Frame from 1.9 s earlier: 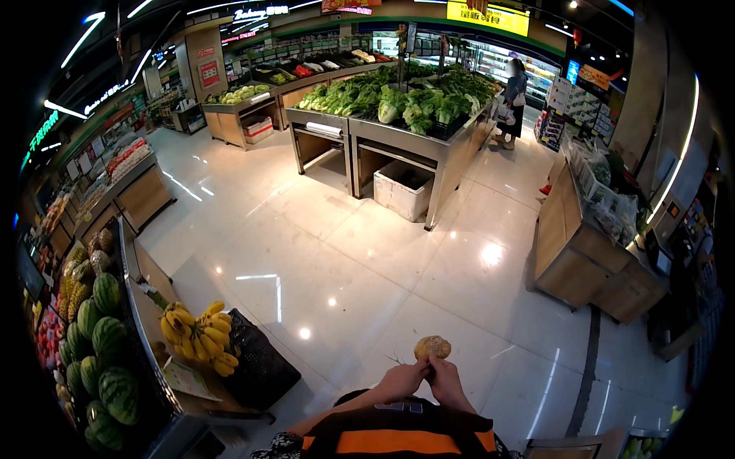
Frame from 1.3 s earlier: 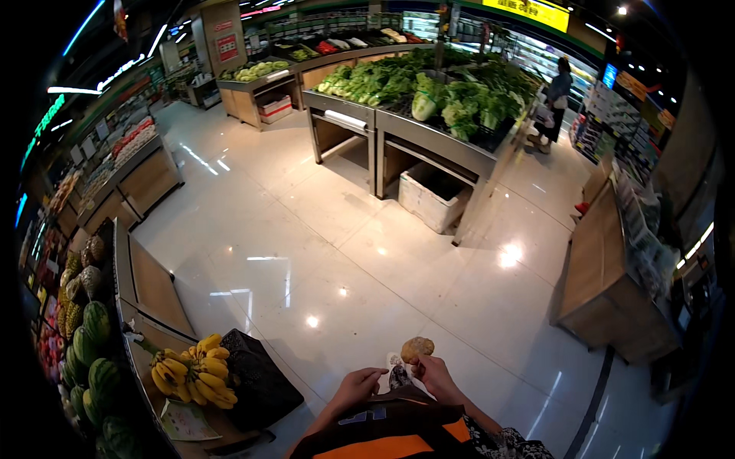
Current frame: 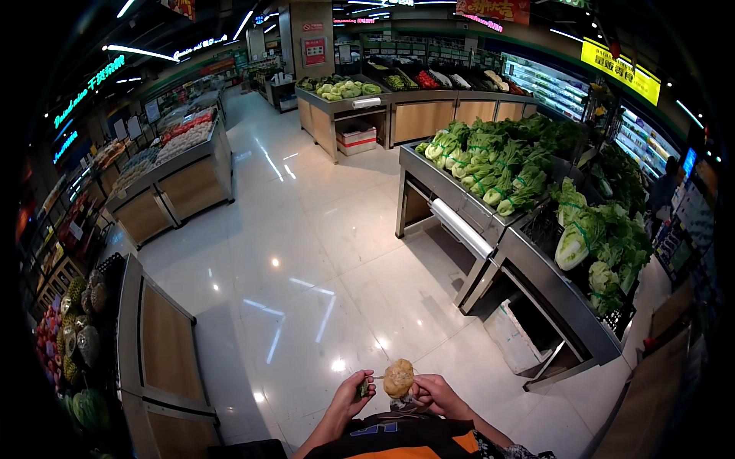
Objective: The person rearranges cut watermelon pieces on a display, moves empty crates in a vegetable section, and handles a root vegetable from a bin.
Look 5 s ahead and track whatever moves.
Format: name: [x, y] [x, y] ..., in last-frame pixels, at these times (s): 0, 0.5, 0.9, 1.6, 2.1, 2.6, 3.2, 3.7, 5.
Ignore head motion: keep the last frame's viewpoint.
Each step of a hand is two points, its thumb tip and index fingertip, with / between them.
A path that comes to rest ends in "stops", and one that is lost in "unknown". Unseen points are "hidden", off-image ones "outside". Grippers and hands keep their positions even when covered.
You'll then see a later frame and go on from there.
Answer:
round tan root vegetable: [399, 378] [380, 310] [444, 350] [391, 381] [381, 442] [385, 416] hidden hidden hidden
small green vegetable scraps: [363, 389] [363, 292] [380, 280] hidden hidden hidden hidden hidden hidden
left hand: [361, 371]/[370, 374] [361, 276]/[372, 283] [391, 268]/[393, 276] [416, 335]/[410, 341] [432, 386]/[424, 391] [438, 351]/[432, 356] [429, 295]/[422, 296] [464, 315]/[463, 318] [492, 325]/[491, 327]
right hand: [416, 378]/[416, 391] [408, 271]/[408, 282] [457, 310]/[449, 317] [413, 390]/[405, 393] outside [405, 425]/[398, 427] [481, 349]/[487, 350] [399, 443]/[394, 441] [418, 412]/[417, 411]

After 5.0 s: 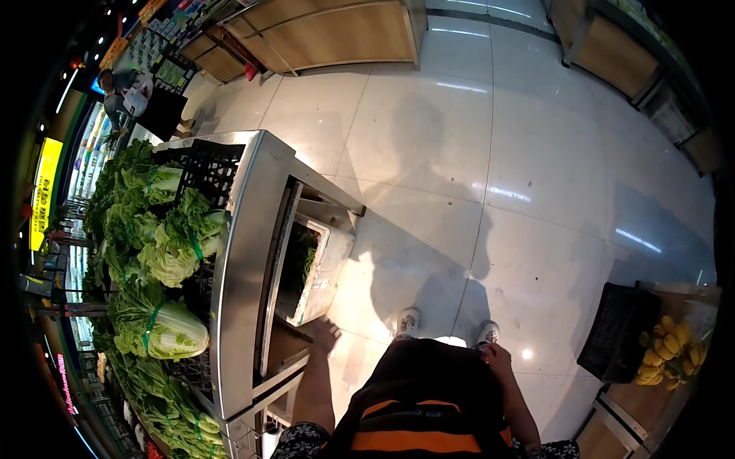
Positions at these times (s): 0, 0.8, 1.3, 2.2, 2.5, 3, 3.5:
white foam box: [312, 270] [315, 263] [334, 271] [347, 279] stops
bunch of leafy green stalks: [305, 255] [305, 255] [305, 255] [348, 281] [349, 276] stops
left hand: [329, 323]/[331, 321] [329, 288]/[305, 278] [366, 300]/[360, 299] [375, 297]/[357, 297] [340, 287]/[331, 287] [385, 307]/[375, 304] [392, 317]/[384, 303]
right hand: [486, 349]/[484, 348] [516, 373]/[514, 374] [520, 356]/[518, 357] [476, 321]/[475, 317] [470, 328]/[470, 324] [466, 334]/[465, 331] [466, 336]/[465, 332]

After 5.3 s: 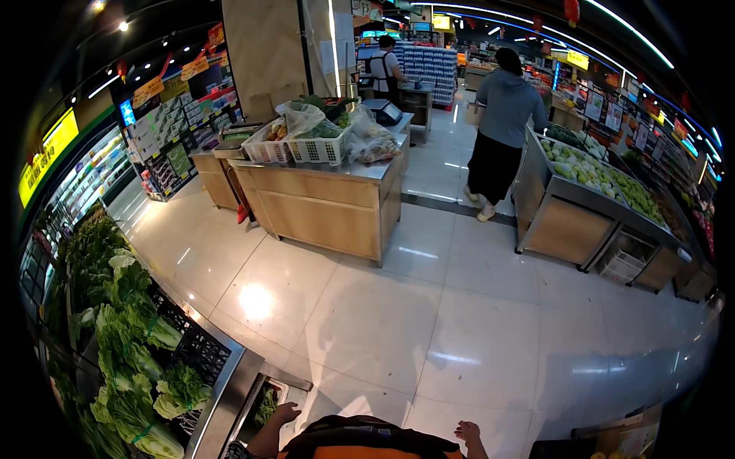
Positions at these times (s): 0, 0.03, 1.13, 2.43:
left hand: [302, 413]/[296, 405] [301, 413]/[296, 404] [247, 250]/[261, 248] [196, 242]/[198, 245]
right hand: [459, 422]/[457, 425] [456, 419]/[454, 423] [400, 301]/[401, 312] [266, 226]/[271, 230]

